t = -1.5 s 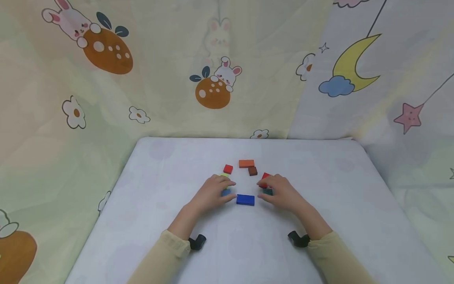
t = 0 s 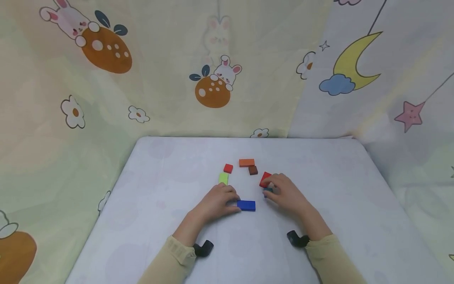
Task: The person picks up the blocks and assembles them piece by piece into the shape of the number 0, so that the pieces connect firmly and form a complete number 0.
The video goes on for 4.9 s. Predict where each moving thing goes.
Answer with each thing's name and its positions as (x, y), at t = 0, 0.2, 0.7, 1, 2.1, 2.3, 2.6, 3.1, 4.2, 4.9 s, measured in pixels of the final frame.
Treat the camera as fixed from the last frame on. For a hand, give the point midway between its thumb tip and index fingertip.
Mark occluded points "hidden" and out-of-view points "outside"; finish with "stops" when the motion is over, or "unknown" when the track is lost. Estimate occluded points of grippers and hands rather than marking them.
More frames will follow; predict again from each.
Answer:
teal square block: (268, 190) (268, 190) (268, 192) (263, 195) (260, 199) stops
left hand: (242, 207) (242, 207) (242, 207) (242, 207) (241, 200) (232, 194) (227, 195) (229, 196) (233, 201) (234, 201)
right hand: (264, 192) (272, 190) (272, 194) (267, 198) (264, 202) (264, 202) (264, 202) (264, 202) (267, 190) (267, 179)

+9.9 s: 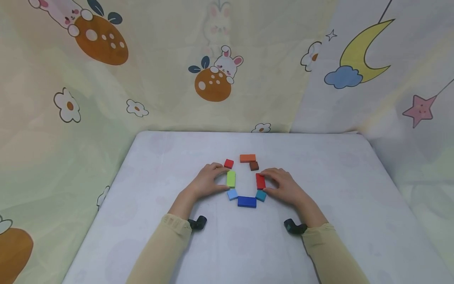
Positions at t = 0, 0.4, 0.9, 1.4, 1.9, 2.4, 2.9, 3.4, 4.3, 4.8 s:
right hand: (263, 182) (263, 182) (263, 183) (262, 181) (263, 176) (256, 166) (252, 161) (257, 167) (260, 167) (263, 170)

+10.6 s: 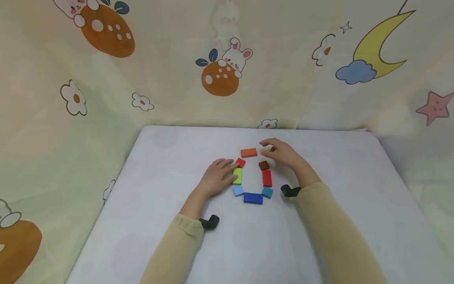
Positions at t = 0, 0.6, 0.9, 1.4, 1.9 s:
right hand: (262, 149) (251, 152) (252, 152) (254, 155) (254, 158)

